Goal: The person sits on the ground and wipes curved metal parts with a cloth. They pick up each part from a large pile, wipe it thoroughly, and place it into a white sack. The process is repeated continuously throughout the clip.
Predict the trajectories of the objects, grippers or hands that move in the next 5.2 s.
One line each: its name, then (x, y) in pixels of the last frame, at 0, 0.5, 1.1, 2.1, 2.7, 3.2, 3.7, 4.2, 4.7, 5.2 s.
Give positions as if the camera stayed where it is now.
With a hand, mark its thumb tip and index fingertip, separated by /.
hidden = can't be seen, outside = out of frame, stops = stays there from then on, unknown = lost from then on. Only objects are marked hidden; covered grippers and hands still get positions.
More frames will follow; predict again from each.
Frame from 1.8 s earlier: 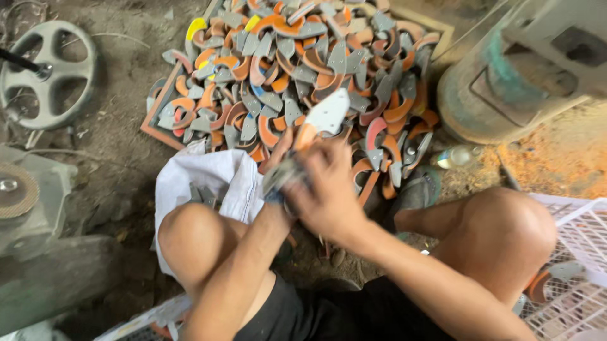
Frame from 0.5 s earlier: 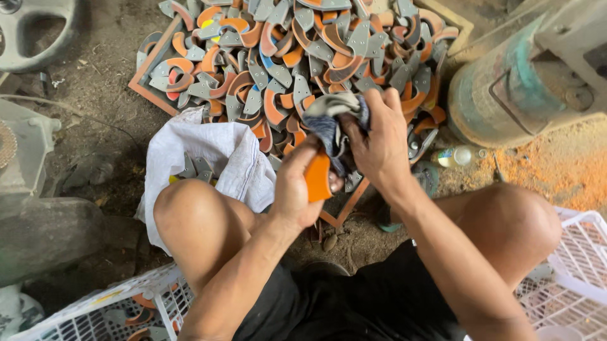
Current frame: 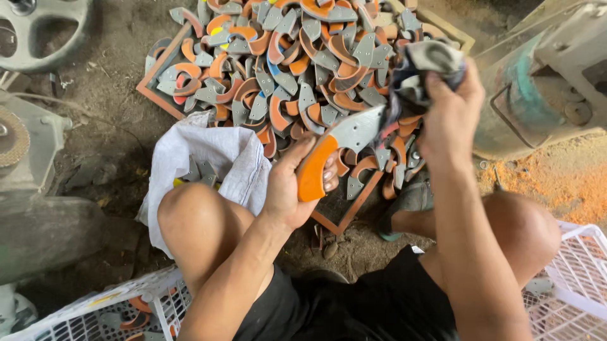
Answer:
grey-green and blue wiping cloth: (425, 76) (291, 193) (305, 152) (350, 132) (323, 163) (336, 138) (306, 168) (302, 173) (314, 172) (328, 158)
curved metal part with orange handle: (334, 147) (275, 111) (256, 102) (281, 119) (300, 115) (294, 126) (277, 116) (279, 115) (278, 116) (281, 120)
left hand: (307, 135)/(320, 140) (241, 108)/(268, 108) (224, 109)/(271, 99) (247, 121)/(294, 109) (278, 126)/(308, 136) (258, 121)/(296, 121) (246, 126)/(293, 111) (247, 121)/(299, 113) (249, 125)/(304, 117) (242, 120)/(294, 109)
right hand: (421, 69)/(424, 43) (312, 208)/(284, 183) (344, 149)/(324, 131) (342, 119)/(342, 101) (311, 132)/(321, 125) (343, 97)/(333, 104) (292, 188)/(305, 134) (289, 200)/(301, 130) (306, 162)/(306, 159) (323, 150)/(317, 129)

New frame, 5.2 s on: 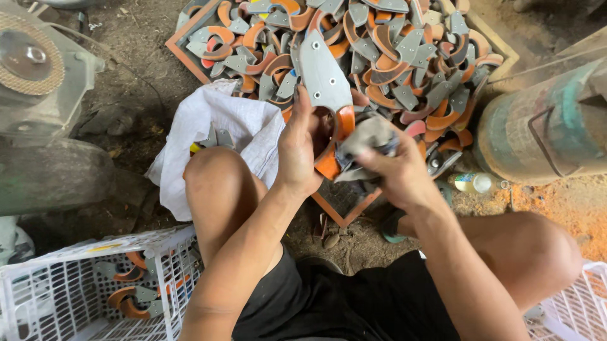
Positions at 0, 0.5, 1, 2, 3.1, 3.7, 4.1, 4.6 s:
grey-green and blue wiping cloth: (365, 150) (351, 137) (354, 144) (345, 166) (372, 133) (358, 156) (412, 73) (377, 172)
curved metal part with orange handle: (332, 99) (327, 97) (330, 96) (337, 92) (344, 176) (337, 169) (364, 156) (353, 154)
left hand: (294, 91)/(346, 91) (306, 100)/(335, 105) (305, 92)/(337, 89) (304, 87)/(350, 90) (344, 115)/(369, 128) (348, 127)/(370, 138) (351, 128)/(378, 147) (341, 124)/(366, 131)
right hand: (364, 140)/(359, 118) (352, 135)/(350, 109) (345, 151)/(349, 118) (328, 176)/(356, 114) (364, 142)/(382, 73) (374, 155)/(379, 99) (416, 98)/(407, 79) (389, 169)/(394, 75)

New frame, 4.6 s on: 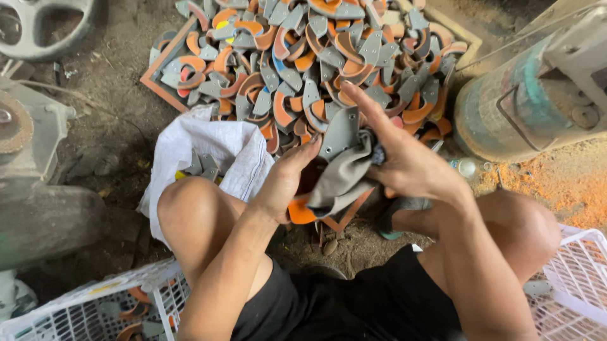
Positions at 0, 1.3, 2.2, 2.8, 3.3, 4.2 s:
grey-green and blue wiping cloth: (345, 175) (346, 81) (381, 139) (337, 145) (339, 138) (317, 134)
curved metal part with orange handle: (327, 161) (218, 172) hidden hidden (197, 182) (197, 182)
small bottle of yellowish liquid: (463, 168) (463, 168) (463, 168) (463, 168) (468, 165) (329, 141)
left hand: (307, 135)/(333, 137) (535, 219)/(535, 205) (372, 119)/(387, 117) (333, 132)/(340, 119) (339, 140)/(338, 126) (300, 101)/(320, 114)
right hand: (357, 171)/(342, 83) (337, 118)/(349, 89) (409, 150)/(395, 119) (404, 162)/(397, 166) (454, 164)/(491, 167) (347, 163)/(353, 123)

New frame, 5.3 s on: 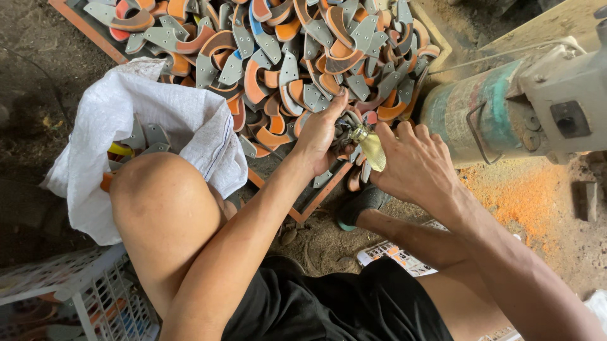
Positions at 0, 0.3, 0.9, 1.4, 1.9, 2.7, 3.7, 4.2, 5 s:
grey-green and blue wiping cloth: (347, 131) (351, 133) (376, 137) (381, 141) (354, 146) (578, 116) (353, 150) (365, 134) (453, 102)
curved metal part with red handle: (468, 150) (468, 150) (468, 150) (468, 150) (468, 150) (399, 116) (425, 101) (413, 112) (440, 157)
small bottle of yellowish liquid: (370, 148) (373, 150) (430, 151) (452, 165) (441, 171) stops
left hand: (342, 88)/(355, 114) (346, 91)/(357, 117) (390, 128)/(390, 128) (389, 122)/(389, 121) (365, 105)/(366, 128) (377, 138)/(386, 132) (337, 73)/(357, 97) (329, 84)/(348, 92) (358, 118)/(366, 135)
right hand: (378, 171)/(384, 124) (380, 172)/(384, 122) (409, 171)/(427, 134) (443, 160)/(458, 159) (436, 170)/(435, 171) (583, 92)/(559, 112) (365, 178)/(364, 136) (360, 151)/(373, 133) (495, 25)/(455, 38)

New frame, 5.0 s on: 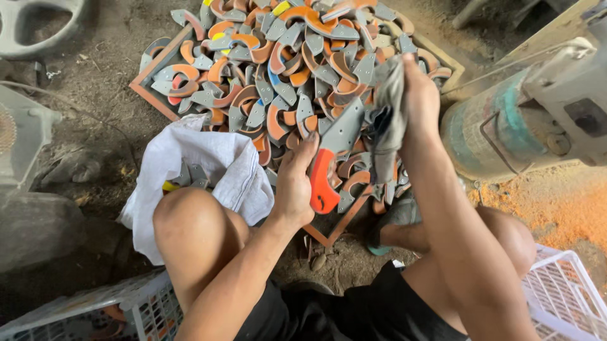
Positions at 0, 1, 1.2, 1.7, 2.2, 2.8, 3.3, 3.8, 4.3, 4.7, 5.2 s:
grey-green and blue wiping cloth: (387, 116) (300, 162) (299, 141) (291, 166) (317, 140) (335, 142) (393, 103) (341, 141) (398, 105) (368, 132) (331, 163)
curved metal part with red handle: (331, 153) (293, 116) (289, 125) (278, 114) (289, 105) (309, 188) (338, 164) (314, 199) (336, 171) (340, 201) (335, 212)
left hand: (307, 137)/(316, 149) (276, 112)/(304, 116) (271, 111)/(292, 116) (262, 110)/(283, 109) (279, 117)/(304, 103) (303, 131)/(329, 130) (308, 137)/(344, 145) (305, 135)/(328, 133) (308, 147)/(342, 160) (336, 155)/(340, 140) (303, 147)/(318, 136)
right hand: (398, 54)/(375, 67) (306, 151)/(306, 141) (300, 150)/(302, 138) (299, 173)/(301, 150) (326, 150)/(328, 131) (329, 154)/(338, 109) (386, 86)/(373, 85) (330, 156)/(337, 100) (422, 75)/(393, 79) (376, 98)/(365, 101) (326, 164)/(327, 129)

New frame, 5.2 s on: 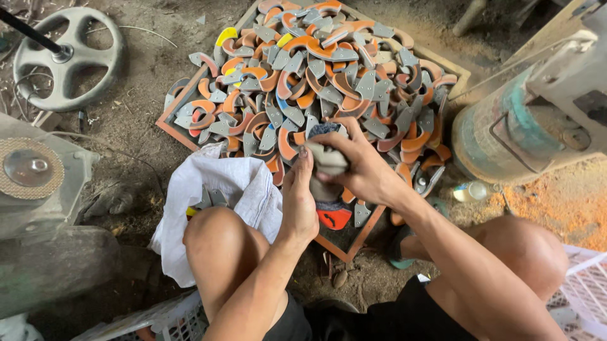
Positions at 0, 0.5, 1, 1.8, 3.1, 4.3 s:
grey-green and blue wiping cloth: (327, 166) (336, 153) (342, 144) (388, 111) (528, 107) (522, 115)
curved metal part with red handle: (333, 210) (301, 282) (78, 290) hidden hidden hidden
curved grey and orange metal part: hidden hidden hidden (410, 178) (410, 178) (397, 185)
left hand: (301, 154)/(315, 144) (330, 195)/(328, 184) (61, 285)/(43, 275) (280, 184)/(276, 184) (361, 190)/(375, 175) (386, 189)/(385, 180)
right hand: (323, 167)/(320, 136) (290, 177)/(292, 159) (355, 158)/(346, 145) (414, 105)/(399, 93) (579, 114)/(550, 97) (578, 117)/(548, 105)

